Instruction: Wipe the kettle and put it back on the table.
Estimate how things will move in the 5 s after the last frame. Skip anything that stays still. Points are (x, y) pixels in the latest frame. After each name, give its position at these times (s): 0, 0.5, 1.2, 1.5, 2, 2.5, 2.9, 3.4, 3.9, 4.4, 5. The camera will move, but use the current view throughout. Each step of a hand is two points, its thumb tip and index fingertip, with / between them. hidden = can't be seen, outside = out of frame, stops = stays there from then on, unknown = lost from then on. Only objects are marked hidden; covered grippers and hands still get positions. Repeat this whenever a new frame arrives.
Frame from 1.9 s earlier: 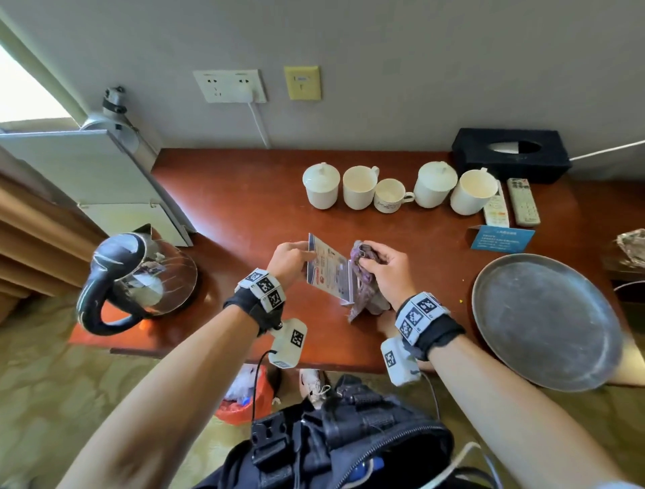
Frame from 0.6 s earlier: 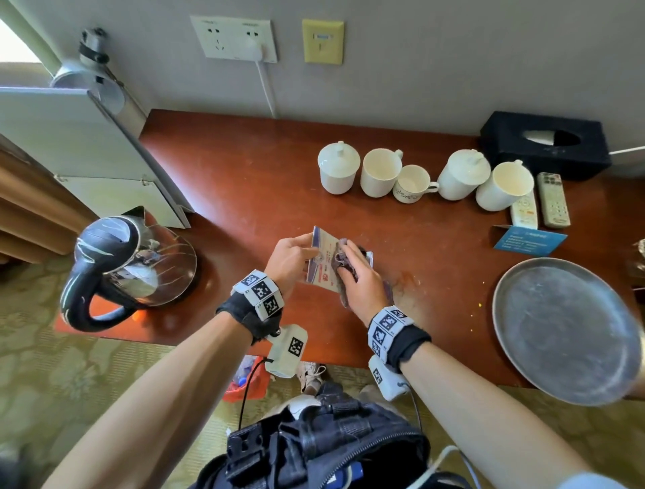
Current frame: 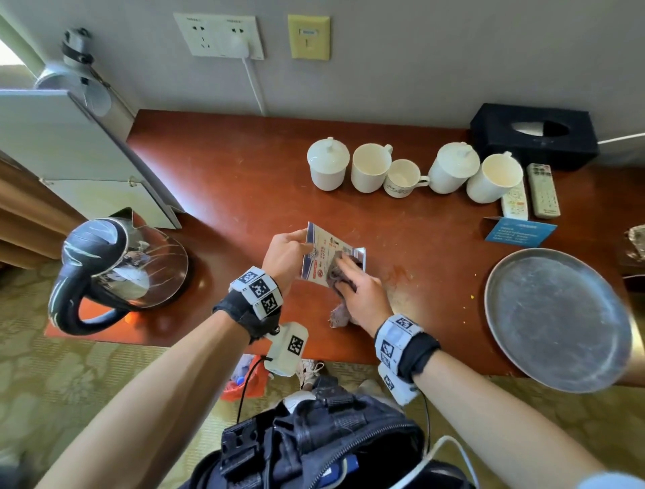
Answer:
clear acrylic sign holder with printed card: (326, 255) (319, 253) (355, 259) (358, 259) (391, 218) (429, 207) (463, 206) (463, 205) (459, 201) stops
purple cleaning cloth: (339, 287) (334, 277) (354, 304) (374, 295) (441, 273) (471, 261) (503, 255) (506, 255) (468, 257) (345, 267) (232, 288)
left hand: (309, 247)/(315, 232) (313, 249)/(327, 235) (356, 252)/(366, 235) (358, 238)/(368, 229) (394, 189)/(410, 189) (445, 175)/(459, 176) (482, 174)/(492, 175) (488, 179)/(490, 169) (432, 192)/(421, 171) (290, 229)/(283, 203) (127, 269)/(107, 229)
right hand: (342, 282)/(339, 255) (335, 263)/(331, 237) (365, 273)/(361, 252) (383, 263)/(384, 243) (455, 241)/(467, 228) (500, 230)/(508, 223) (531, 222)/(534, 217) (525, 222)/(527, 214) (478, 217)/(481, 208) (344, 231)/(346, 220) (211, 253)/(215, 240)

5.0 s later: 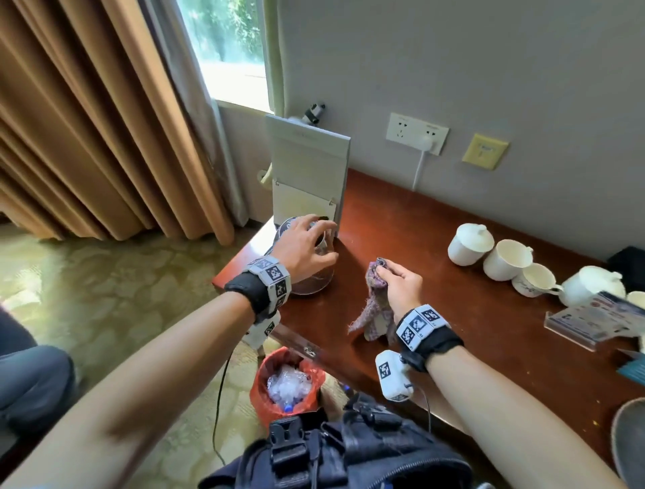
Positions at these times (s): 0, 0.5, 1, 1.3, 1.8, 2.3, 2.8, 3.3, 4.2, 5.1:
purple cleaning cloth: (375, 305) (358, 307) (387, 306) (417, 303) (500, 283) (471, 307) (466, 308) (470, 314) (504, 315) (501, 305)
steel electric kettle with black handle: (307, 260) (303, 256) (311, 255) (354, 261) (421, 279) (430, 304) (434, 304) (440, 306) (453, 302) (443, 298)
left hand: (333, 254)/(329, 224) (284, 259)/(269, 248) (296, 255)/(283, 249) (344, 259)/(331, 250) (418, 279)/(403, 262) (429, 291)/(426, 273) (430, 291)/(428, 276) (430, 291)/(429, 275) (434, 293)/(431, 277) (438, 279)/(446, 261)
right hand: (373, 270)/(377, 262) (355, 271)/(356, 263) (392, 271)/(396, 262) (430, 269)/(435, 260) (525, 251)/(529, 242) (454, 271)/(450, 253) (465, 290)/(454, 269) (472, 297)/(462, 274) (521, 295)/(520, 262) (507, 283)/(504, 261)

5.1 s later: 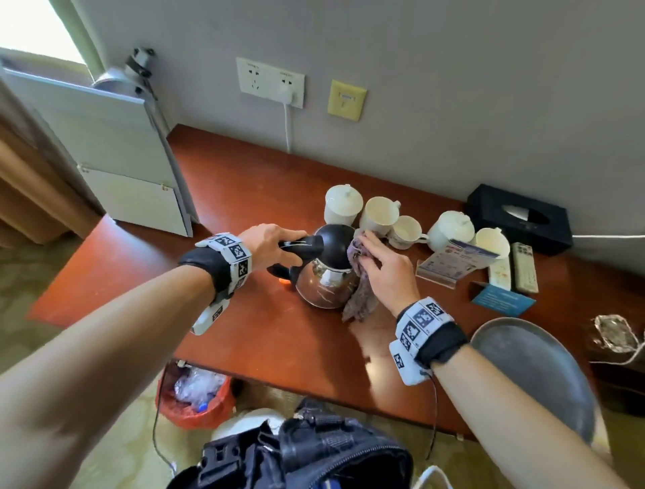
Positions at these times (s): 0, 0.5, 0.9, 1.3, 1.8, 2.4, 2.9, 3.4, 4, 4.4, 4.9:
purple cleaning cloth: (360, 277) (361, 270) (377, 276) (367, 262) (369, 299) (336, 246) (319, 252) (346, 260) (346, 271) (309, 235) (319, 239)
steel electric kettle with black handle: (326, 267) (329, 267) (334, 273) (332, 284) (339, 285) (304, 260) (301, 257) (311, 255) (308, 255) (296, 257) (299, 262)
left hand: (298, 261)/(308, 238) (298, 258)/(307, 236) (304, 271)/(306, 245) (316, 314)/(306, 280) (334, 296)/(326, 248) (297, 262)/(287, 230) (300, 253)/(289, 227) (312, 249)/(295, 227) (294, 249)/(285, 226) (290, 254)/(282, 224) (288, 260)/(289, 220)
right hand: (362, 253)/(359, 230) (361, 248)/(354, 230) (393, 239)/(397, 223) (367, 255)/(374, 234) (380, 276)/(383, 264) (331, 243)/(335, 228) (315, 249)/(321, 230) (342, 258)/(351, 240) (350, 246)/(350, 235) (309, 228)/(311, 208) (324, 229)/(326, 213)

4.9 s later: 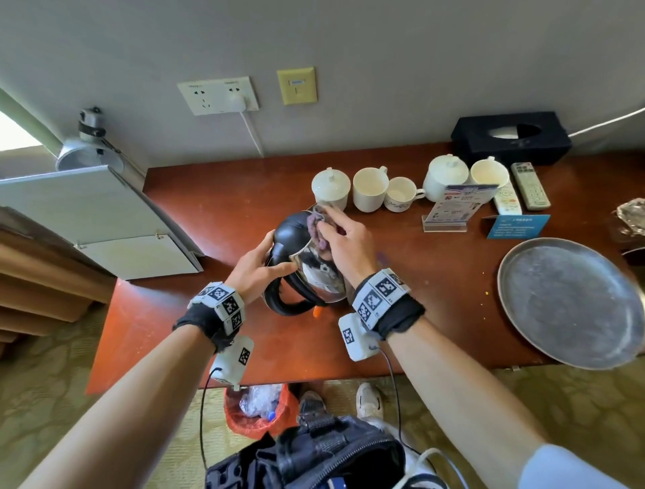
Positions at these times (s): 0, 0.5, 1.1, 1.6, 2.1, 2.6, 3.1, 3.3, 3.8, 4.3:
purple cleaning cloth: (319, 234) (357, 262) (346, 246) (351, 247) (351, 284) (353, 300) (352, 265) (337, 282) (325, 262) (347, 297)
steel electric kettle with black handle: (308, 261) (312, 262) (311, 258) (316, 258) (310, 275) (316, 282) (299, 278) (297, 279) (307, 277) (308, 275)
left hand: (297, 264)/(284, 225) (296, 269)/(283, 227) (295, 263)/(280, 225) (306, 261)/(289, 227) (292, 288)/(285, 239) (300, 297)/(299, 246) (262, 267)/(274, 221) (293, 277)/(275, 237) (300, 279)/(301, 232) (300, 278)/(301, 231)
right hand: (320, 223)/(316, 206) (348, 228)/(340, 225) (345, 228)/(341, 217) (352, 228)/(347, 213) (351, 240)/(344, 231) (351, 275)/(358, 256) (347, 248)/(342, 234) (331, 259)/(324, 246) (325, 266)/(320, 240) (346, 275)/(342, 264)

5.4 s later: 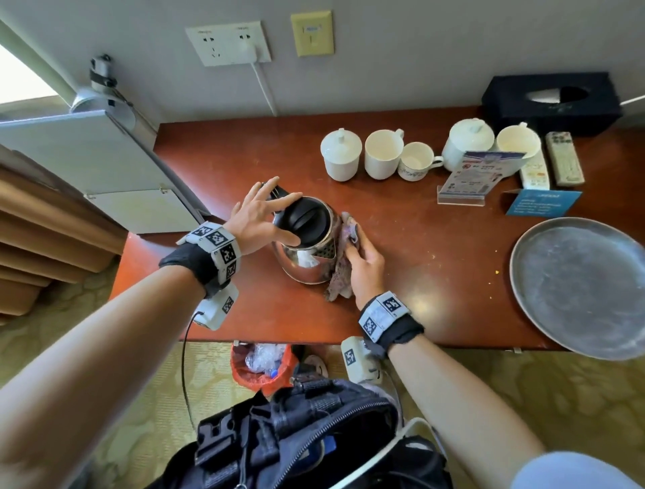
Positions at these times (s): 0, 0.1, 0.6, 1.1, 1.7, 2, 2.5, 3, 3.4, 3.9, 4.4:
purple cleaning cloth: (343, 260) (345, 267) (345, 249) (344, 232) (361, 238) (343, 202) (362, 241) (342, 235) (348, 224) (354, 255) (377, 242)
steel electric kettle with black handle: (307, 239) (308, 238) (305, 237) (316, 235) (326, 221) (327, 222) (331, 219) (311, 216) (323, 220) (327, 228) (322, 249)
left hand: (302, 242)/(302, 193) (300, 242)/(301, 195) (297, 235)/(285, 228) (315, 238)/(311, 218) (308, 222)/(327, 194) (319, 221)/(330, 191) (356, 233)/(318, 192) (315, 227)/(291, 183) (328, 233)/(311, 183) (331, 249)/(321, 193) (317, 264)/(313, 200)
right hand: (347, 243)/(351, 225) (348, 241)/(353, 228) (340, 223)/(334, 205) (333, 200)/(322, 192) (359, 198)/(351, 185) (350, 193)/(340, 179) (370, 213)/(365, 198) (343, 203)/(336, 190) (346, 194)/(337, 182) (361, 220)/(355, 211) (390, 208)/(386, 189)

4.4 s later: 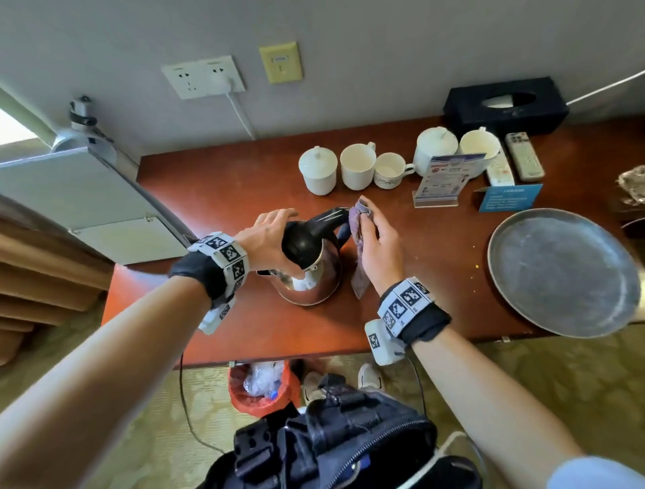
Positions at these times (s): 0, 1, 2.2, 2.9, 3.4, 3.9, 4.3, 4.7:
purple cleaning cloth: (359, 247) (351, 241) (347, 252) (349, 270) (355, 228) (349, 279) (309, 212) (336, 226)
steel electric kettle with black handle: (308, 259) (305, 260) (296, 264) (295, 266) (289, 261) (297, 240) stops
left hand: (304, 274)/(295, 214) (316, 264)/(295, 223) (301, 274)/(278, 231) (302, 276)/(283, 233) (293, 270)/(288, 223) (295, 231)/(281, 209) (306, 237)/(271, 203) (307, 236)/(275, 201)
right hand: (367, 214)/(362, 197) (352, 204)/(342, 198) (346, 220)/(342, 232) (353, 232)/(347, 234) (342, 194)/(332, 197) (340, 232)/(331, 231) (305, 204)/(301, 195) (326, 197)/(323, 213)

